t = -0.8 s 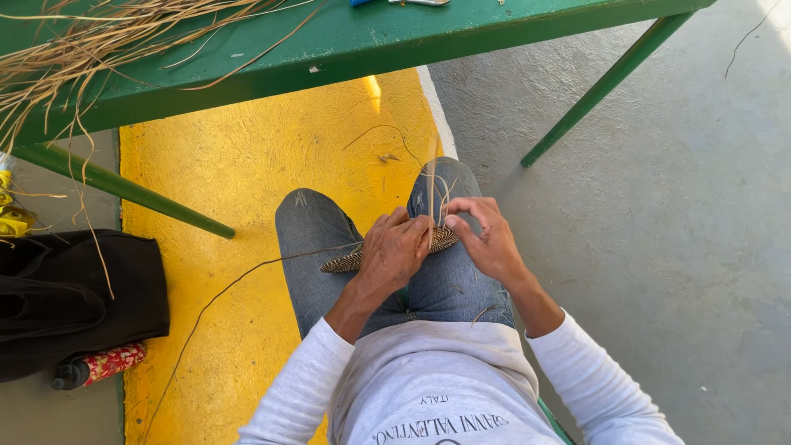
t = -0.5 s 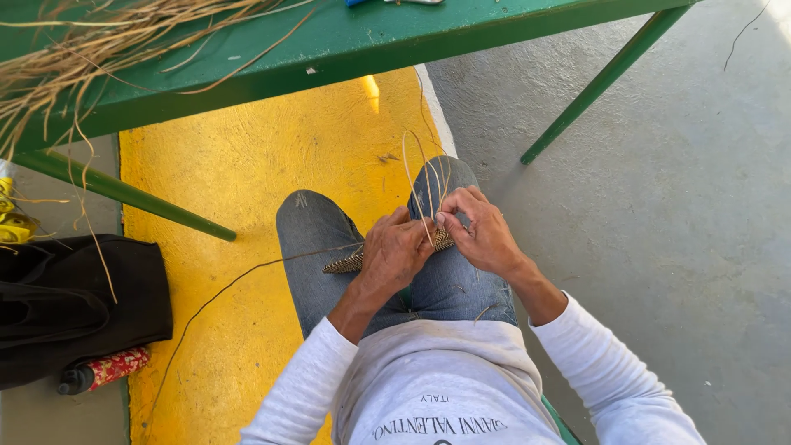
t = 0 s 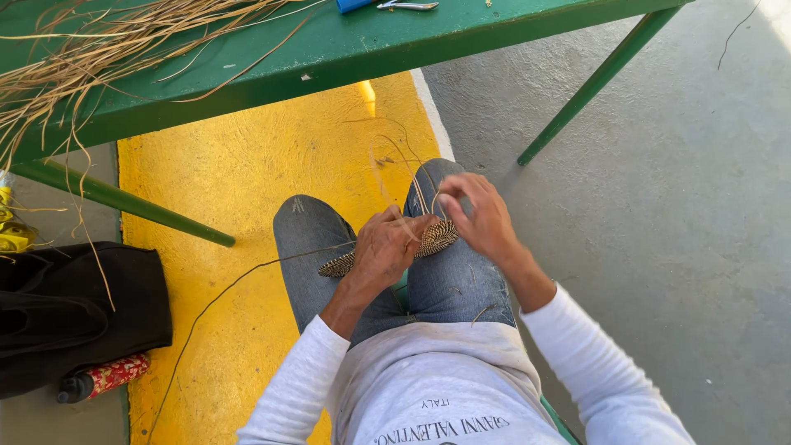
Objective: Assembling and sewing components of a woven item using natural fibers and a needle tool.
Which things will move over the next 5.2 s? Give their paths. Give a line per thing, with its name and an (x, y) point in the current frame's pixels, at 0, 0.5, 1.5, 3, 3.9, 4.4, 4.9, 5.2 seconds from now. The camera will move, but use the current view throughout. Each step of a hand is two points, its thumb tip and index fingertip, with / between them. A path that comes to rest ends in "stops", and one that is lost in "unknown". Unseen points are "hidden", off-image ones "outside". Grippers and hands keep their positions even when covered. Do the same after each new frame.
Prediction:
pale fiber sewing strand: (415, 198) (440, 247) (525, 159) (467, 158) (478, 126) (423, 82) (419, 187) (458, 250)
left hand: (425, 235)/(436, 218) (424, 234)/(434, 213) (424, 234)/(435, 214) (425, 233)/(436, 215) (428, 236)/(419, 233) (417, 237)/(430, 215) stops
right hand: (435, 211)/(436, 202) (449, 275)/(450, 265) (429, 269)/(418, 248) (434, 250)/(437, 232) (438, 232)/(436, 225) (418, 205)/(420, 200) (429, 232)/(428, 221) (506, 271)/(488, 265)

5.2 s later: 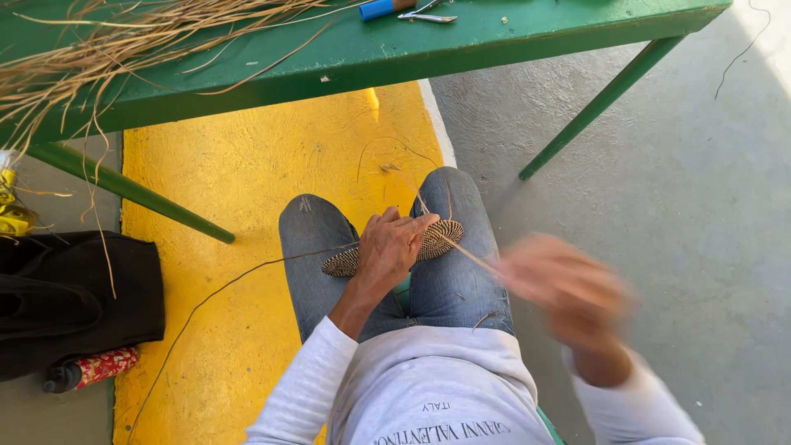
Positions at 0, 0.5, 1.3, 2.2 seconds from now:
pale fiber sewing strand: (470, 255) (405, 272) (428, 243) (433, 217)
left hand: (426, 234)/(436, 215) (429, 251)/(432, 242) (428, 243)/(426, 231) (433, 241)/(426, 239)
right hand: (516, 277)/(498, 270) (411, 211)/(404, 197) (432, 225)/(430, 222) (441, 237)/(443, 230)

